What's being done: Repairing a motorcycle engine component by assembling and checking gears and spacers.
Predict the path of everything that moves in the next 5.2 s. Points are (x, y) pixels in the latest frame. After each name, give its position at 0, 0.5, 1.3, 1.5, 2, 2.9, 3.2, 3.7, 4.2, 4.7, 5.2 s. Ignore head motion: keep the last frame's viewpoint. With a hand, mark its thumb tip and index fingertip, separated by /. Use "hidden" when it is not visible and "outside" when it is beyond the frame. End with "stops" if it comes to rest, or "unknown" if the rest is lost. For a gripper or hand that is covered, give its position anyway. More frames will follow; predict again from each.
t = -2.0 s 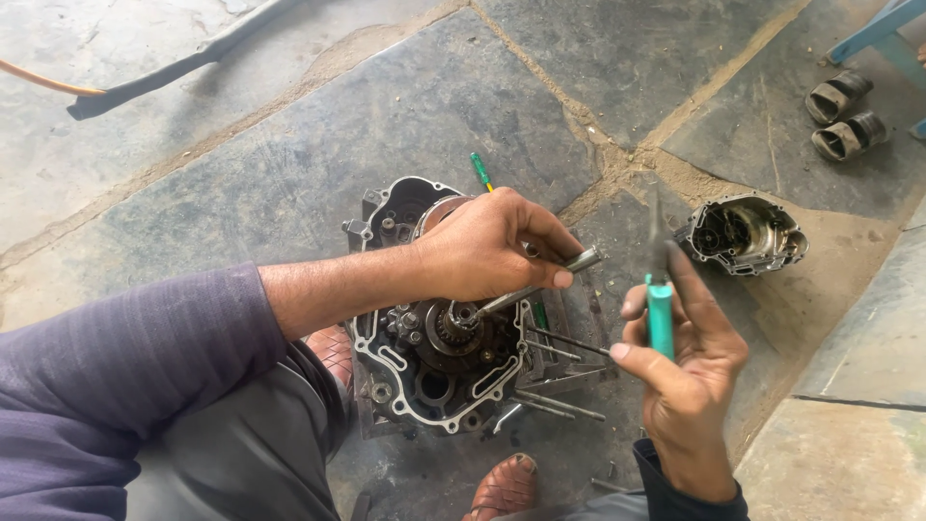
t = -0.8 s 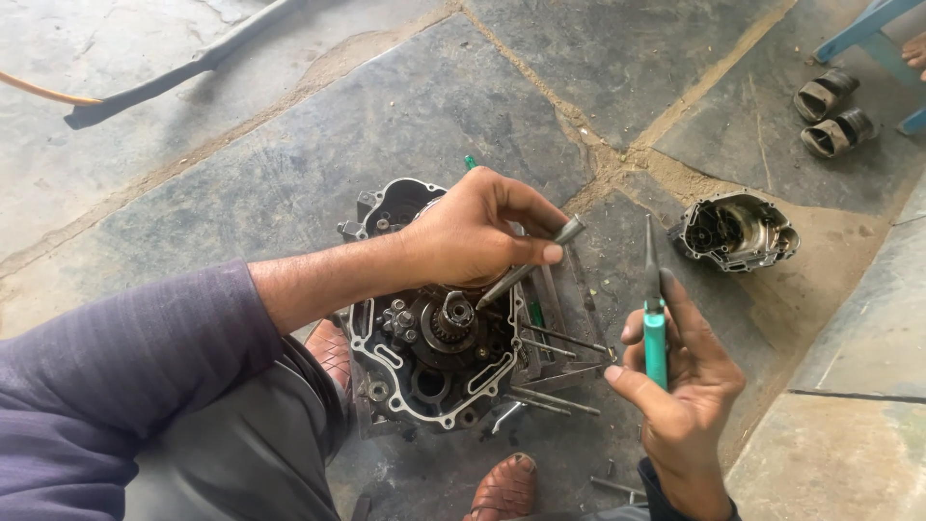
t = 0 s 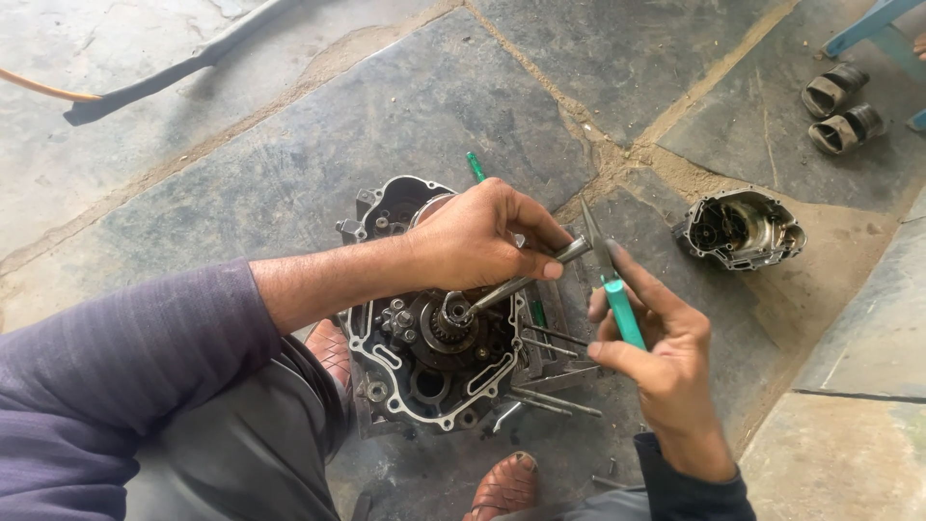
green-handled needle-nose pliers: (613, 284) (651, 289) (632, 304) (664, 294) (617, 332) (665, 313) (674, 284) (654, 272) (664, 264) (665, 252) (666, 260)
steel punch rod: (528, 278) (531, 288) (534, 303) (534, 306) (541, 315) (532, 267) (533, 274) (531, 274) (534, 272) (530, 275) (533, 294)
left hand: (554, 277)/(566, 247) (561, 290)/(578, 262) (562, 315)/(585, 291) (563, 316)/(586, 293) (556, 332)/(580, 309) (560, 269)/(567, 237) (561, 274)/(569, 245) (560, 272)/(567, 245) (559, 270)/(566, 244) (562, 272)/(570, 245) (567, 296)/(581, 270)
right hand: (598, 347)/(613, 254) (613, 348)/(662, 252) (588, 356)/(640, 269) (615, 352)/(678, 262) (598, 367)/(661, 295) (611, 358)/(682, 278) (632, 318)/(712, 239) (601, 317)/(638, 235) (653, 281)/(735, 209) (627, 302)/(671, 219) (620, 308)/(673, 225)

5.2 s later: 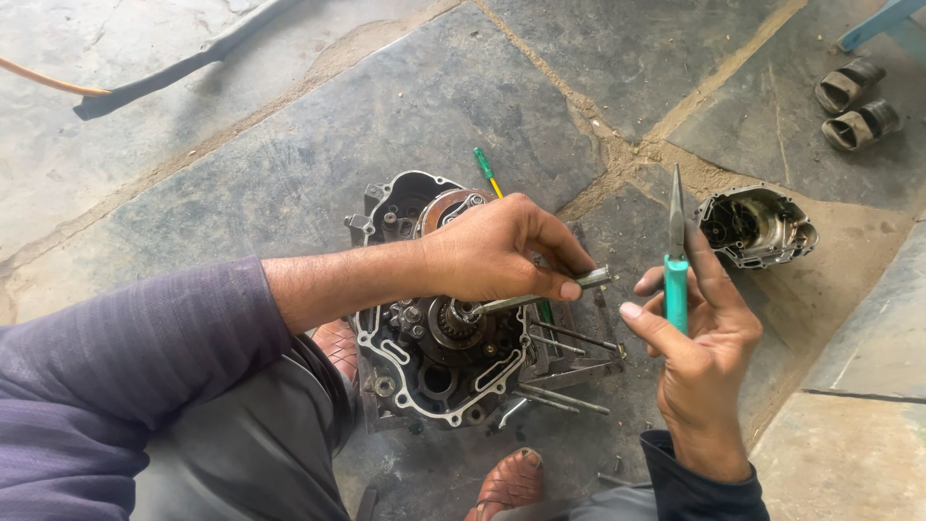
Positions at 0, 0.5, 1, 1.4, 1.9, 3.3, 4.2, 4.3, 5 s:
green-handled needle-nose pliers: (676, 260) (699, 297) (700, 312) (680, 298) (683, 295) (623, 287) (615, 276) (645, 274) (671, 277)
left hand: (574, 296)/(589, 270) (569, 324)/(592, 301) (577, 291)/(594, 263) (569, 279)/(578, 248) (569, 282)/(580, 248) (566, 289)/(582, 258) (567, 282)/(579, 252) (567, 280)/(578, 251) (577, 290)/(592, 260)
right hand: (628, 309)/(683, 224) (629, 331)/(705, 252) (637, 354)/(724, 273) (621, 341)/(694, 261) (620, 336)/(698, 255) (606, 330)/(649, 251) (597, 331)/(620, 242) (602, 323)/(631, 242) (619, 323)/(679, 240)

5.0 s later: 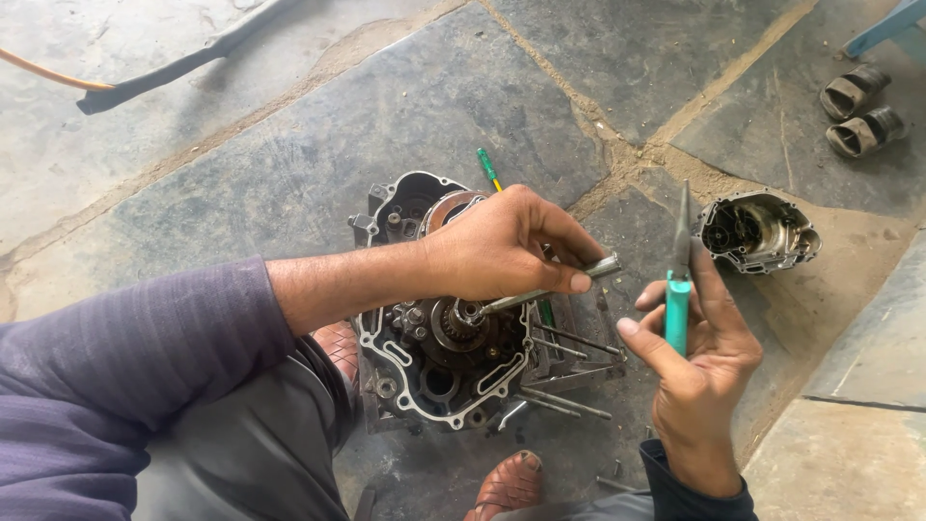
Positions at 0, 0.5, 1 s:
green-handled needle-nose pliers: (679, 281) (699, 285) (628, 313)
steel punch rod: (548, 288) (547, 303) (555, 316)
left hand: (585, 291)/(600, 262) (581, 310)/(598, 284) (573, 331)/(598, 309)
right hand: (625, 325)/(688, 244) (638, 324)/(715, 243) (610, 346)/(660, 277)

